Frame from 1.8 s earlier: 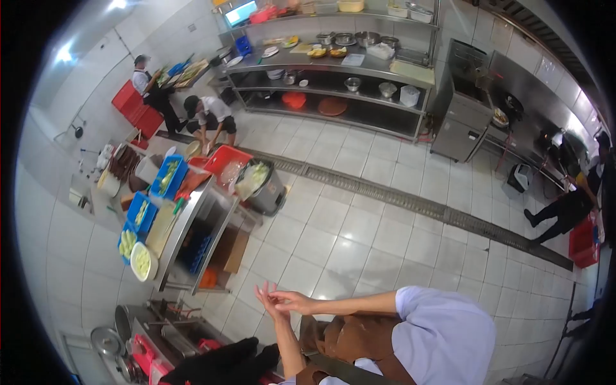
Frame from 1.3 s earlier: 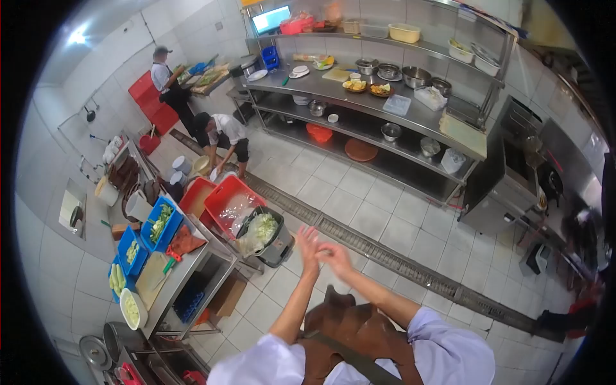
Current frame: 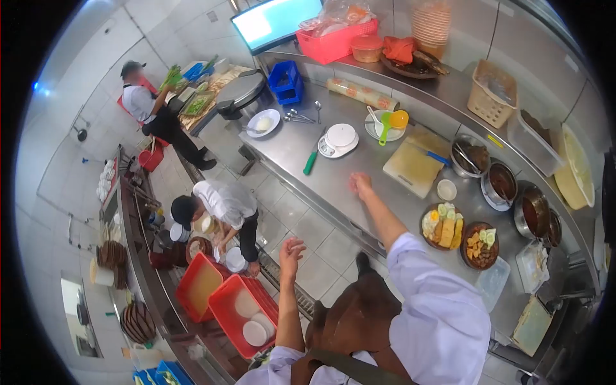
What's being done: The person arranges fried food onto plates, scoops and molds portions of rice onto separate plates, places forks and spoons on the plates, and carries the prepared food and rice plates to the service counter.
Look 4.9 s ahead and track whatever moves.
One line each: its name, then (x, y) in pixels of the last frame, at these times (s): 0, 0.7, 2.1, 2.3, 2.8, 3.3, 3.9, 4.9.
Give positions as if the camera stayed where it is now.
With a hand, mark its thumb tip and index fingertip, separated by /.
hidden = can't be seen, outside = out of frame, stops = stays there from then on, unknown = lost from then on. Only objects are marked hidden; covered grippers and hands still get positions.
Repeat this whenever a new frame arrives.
white plate with rice and cutlery: (263, 123) (263, 123) (296, 160) (297, 159) (305, 157) (329, 160) (395, 234) (484, 269)
left hand: (297, 247)/(295, 238) (263, 167)/(260, 167) (269, 164)/(267, 159) (269, 163)/(268, 158) (271, 159)/(273, 152) (289, 157)/(293, 148) (358, 229)/(368, 217) (469, 275)/(474, 263)
right hand: (351, 174)/(352, 173) (344, 155)/(348, 155) (266, 144)/(265, 142) (267, 142)/(266, 142) (296, 128)/(293, 130) (324, 136)/(319, 135) (404, 213)/(398, 211) (507, 280)/(509, 277)

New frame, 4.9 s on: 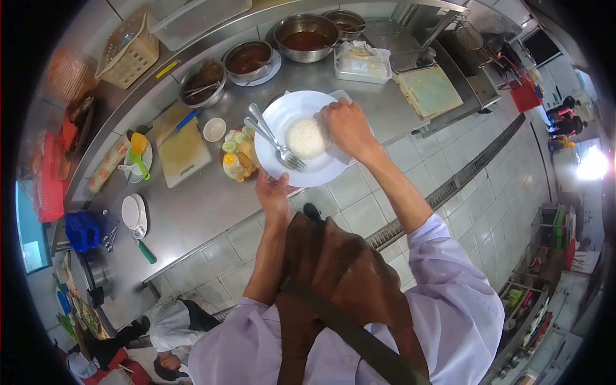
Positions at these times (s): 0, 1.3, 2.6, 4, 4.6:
white plate with rice and cutlery: (305, 139) (272, 207) (305, 287) (510, 341) (528, 342)
brown plate of fried cubes, meat and cucumber: (291, 116) (291, 116) (291, 113) (468, 357) (511, 366)
left hand: (287, 175)/(279, 159) (305, 231)/(291, 239) (348, 293)/(334, 302) (515, 330)/(515, 331) (531, 335)/(533, 334)
right hand: (330, 122)/(328, 117) (361, 195)/(351, 191) (312, 104)/(306, 109) (463, 366)/(461, 363) (503, 375)/(504, 371)

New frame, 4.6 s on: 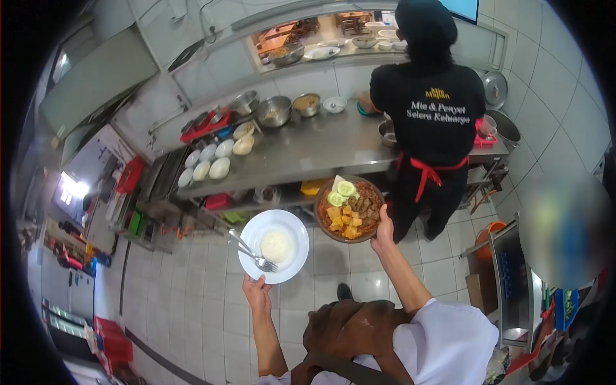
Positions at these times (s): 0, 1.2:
white plate with rice and cutlery: (273, 246) (303, 105)
brown plate of fried cubes, meat and cucumber: (350, 209) (312, 26)
left hand: (264, 275)/(255, 263) (296, 114)/(291, 113)
right hand: (384, 204)/(370, 202) (325, 27)/(323, 32)

